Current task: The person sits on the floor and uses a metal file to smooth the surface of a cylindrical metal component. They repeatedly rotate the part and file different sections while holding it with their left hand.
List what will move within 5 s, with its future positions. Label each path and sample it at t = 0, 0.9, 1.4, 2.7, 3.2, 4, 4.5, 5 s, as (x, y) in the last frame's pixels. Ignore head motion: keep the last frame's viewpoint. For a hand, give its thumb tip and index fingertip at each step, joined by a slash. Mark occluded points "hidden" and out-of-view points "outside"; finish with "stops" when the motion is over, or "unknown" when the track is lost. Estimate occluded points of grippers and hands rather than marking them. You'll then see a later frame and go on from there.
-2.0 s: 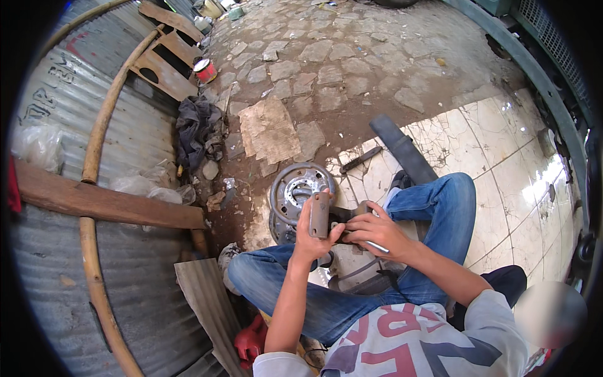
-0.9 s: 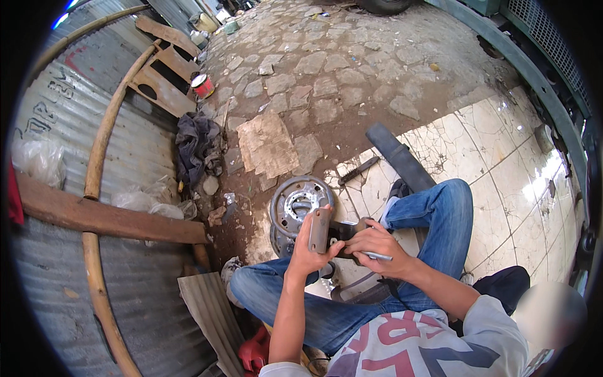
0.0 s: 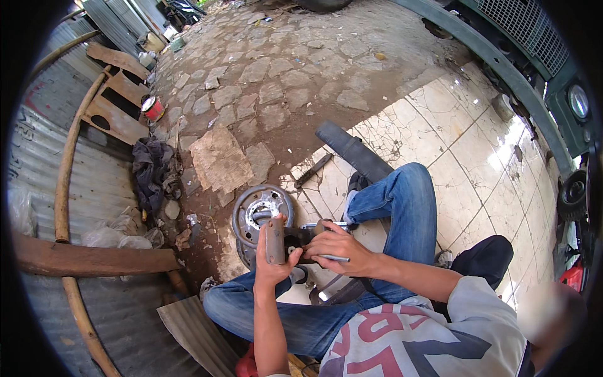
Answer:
slim metal file: (327, 256) (336, 260) (326, 259) (338, 278) (335, 242) (330, 243) (332, 264) (338, 262)
left hand: (302, 248)/(278, 217) (297, 250)/(274, 217) (296, 246)/(274, 215) (295, 238)/(274, 211) (303, 236)/(277, 209) (296, 237)/(272, 211) (293, 240)/(272, 216) (287, 237)/(264, 212)
right hand: (318, 259)/(309, 253) (322, 264)/(312, 260) (318, 260)/(306, 254) (336, 274)/(317, 268) (327, 247)/(315, 239) (320, 241)/(311, 233) (324, 260)/(314, 259) (324, 262)/(317, 256)

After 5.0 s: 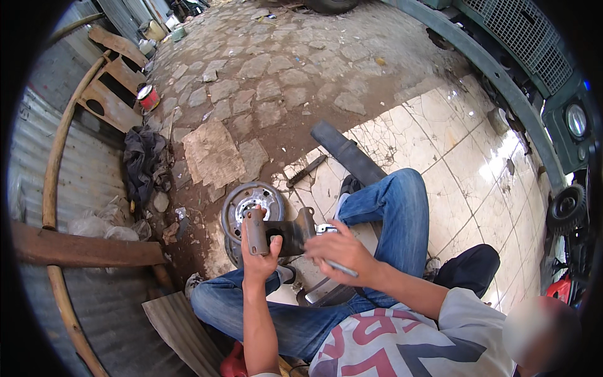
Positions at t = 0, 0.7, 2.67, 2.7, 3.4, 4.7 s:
rusty metal bracket with shaft: (282, 233) (293, 238) stops
slim metal file: (333, 264) (320, 276) (322, 239) (322, 240) (317, 241) (325, 273)
left hand: (281, 235)/(259, 209) (294, 243)/(271, 214) (294, 244)/(278, 214) (294, 245)/(278, 215) (297, 243)/(281, 214) (294, 239)/(278, 212)
right hand: (319, 263)/(311, 257) (303, 271)/(310, 269) (310, 240)/(314, 240) (310, 241)/(315, 242) (306, 252)/(314, 248) (313, 271)/(317, 271)

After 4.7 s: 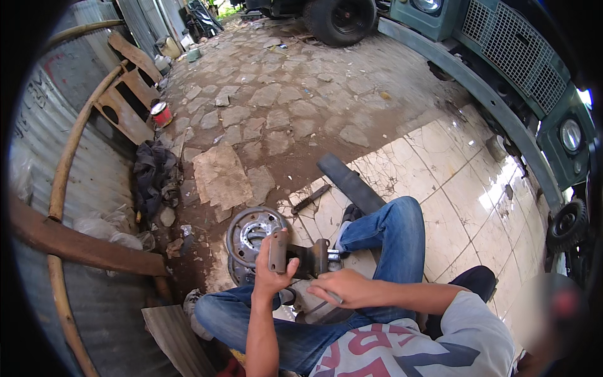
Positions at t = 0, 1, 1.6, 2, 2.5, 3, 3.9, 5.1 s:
rusty metal bracket with shaft: (299, 257) (299, 258) (296, 259) (297, 260) (297, 262) (295, 261) (286, 261) (287, 258)
slim metal file: (326, 290) (329, 277) (323, 270) (325, 273) (325, 275) (323, 272) (321, 276) (319, 280)
left hand: (298, 258)/(284, 233) (300, 262)/(283, 236) (297, 262)/(279, 236) (297, 266)/(278, 239) (297, 266)/(282, 240) (292, 261)/(279, 237) (275, 256)/(267, 236) (292, 266)/(272, 233)
right hand: (314, 288)/(318, 288) (315, 280)/(319, 278) (314, 273)/(319, 273) (317, 274)/(319, 275) (318, 277)/(321, 279) (314, 275)/(317, 275) (308, 277)/(313, 276) (306, 280)/(310, 278)

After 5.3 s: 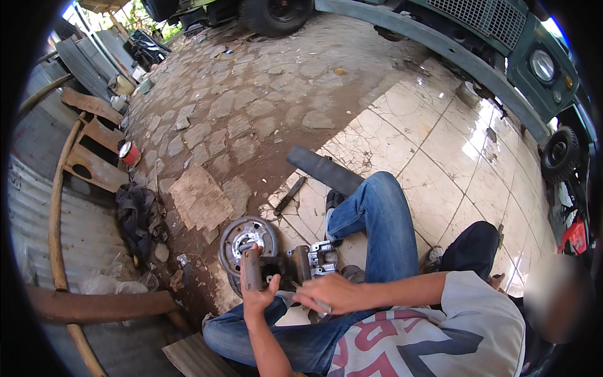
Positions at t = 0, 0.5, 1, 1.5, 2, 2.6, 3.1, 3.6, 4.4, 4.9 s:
slim metal file: (312, 298) (309, 269) (316, 287) (319, 293) (322, 294) (303, 266) (307, 272) (314, 283) (304, 272) (324, 298)
left hand: (281, 274)/(254, 247) (276, 269)/(250, 246) (283, 268)/(256, 242) (282, 270)/(253, 244) (282, 268)/(254, 243) (286, 271)/(259, 245) (290, 268)/(266, 244) (284, 264)/(257, 242) (280, 269)/(256, 243) (277, 266)/(252, 242)
right hand: (299, 303)/(304, 298) (294, 270)/(296, 268) (305, 292)/(304, 288) (306, 297)/(307, 294) (308, 298)/(308, 298) (290, 270)/(297, 268) (299, 280)/(306, 275) (303, 289)/(308, 284) (296, 282)/(303, 277) (306, 302)/(310, 297)

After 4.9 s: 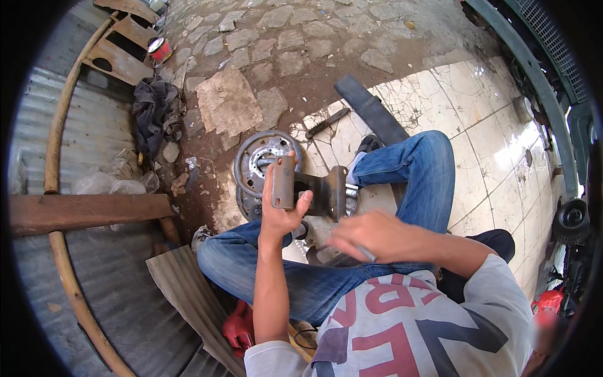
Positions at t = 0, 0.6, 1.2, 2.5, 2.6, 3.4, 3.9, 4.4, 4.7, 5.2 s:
rusty metal bracket with shaft: (309, 189) (313, 186) (307, 186) (314, 190) (314, 190) (310, 189) (300, 183) (299, 177) (300, 177) (291, 184)
slim metal file: (353, 243) (349, 220) (363, 210) (371, 206) (365, 240) (356, 231) (345, 215) (373, 179) (373, 185) (349, 193)
left hand: (312, 191)/(291, 155) (315, 191)/(294, 153) (309, 188)/(288, 152) (316, 193)/(296, 156) (316, 195)/(297, 155) (309, 191)/(292, 155) (292, 188)/(278, 152) (291, 174)/(271, 147) (294, 173)/(274, 147) (252, 186)/(254, 154)
right hand: (333, 243)/(337, 237) (333, 224)/(332, 220) (346, 216)/(340, 214) (352, 234)/(362, 221) (355, 237)/(366, 224) (337, 226)/(341, 225) (330, 209)/(335, 206) (381, 151)/(351, 180) (391, 157)/(354, 184) (339, 190)/(334, 182)

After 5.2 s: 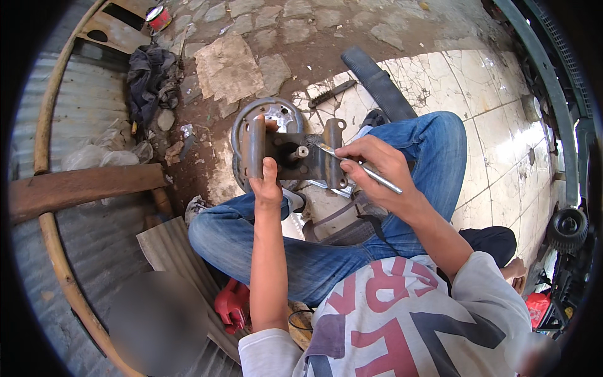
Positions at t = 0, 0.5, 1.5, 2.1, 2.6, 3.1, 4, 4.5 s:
rusty metal bracket with shaft: (295, 154) (298, 150) (307, 156) (314, 156) (303, 153) (287, 163) (260, 181) (273, 180)
slim metal file: (360, 168) (368, 164) (369, 207) (361, 207) (351, 194) (382, 210) (298, 219) (300, 204)
left hand: (251, 154)/(254, 119) (269, 158)/(261, 123) (302, 148)/(280, 123) (307, 151)/(284, 123) (293, 146)/(274, 123) (272, 169)/(248, 140) (225, 194)/(217, 160) (250, 193)/(231, 157)
right hand: (349, 163)/(343, 153) (349, 160)/(351, 149) (350, 215)/(350, 199) (342, 207)/(346, 195) (334, 203)/(343, 191) (361, 231)/(362, 212) (305, 236)/(290, 191) (297, 222)/(294, 172)

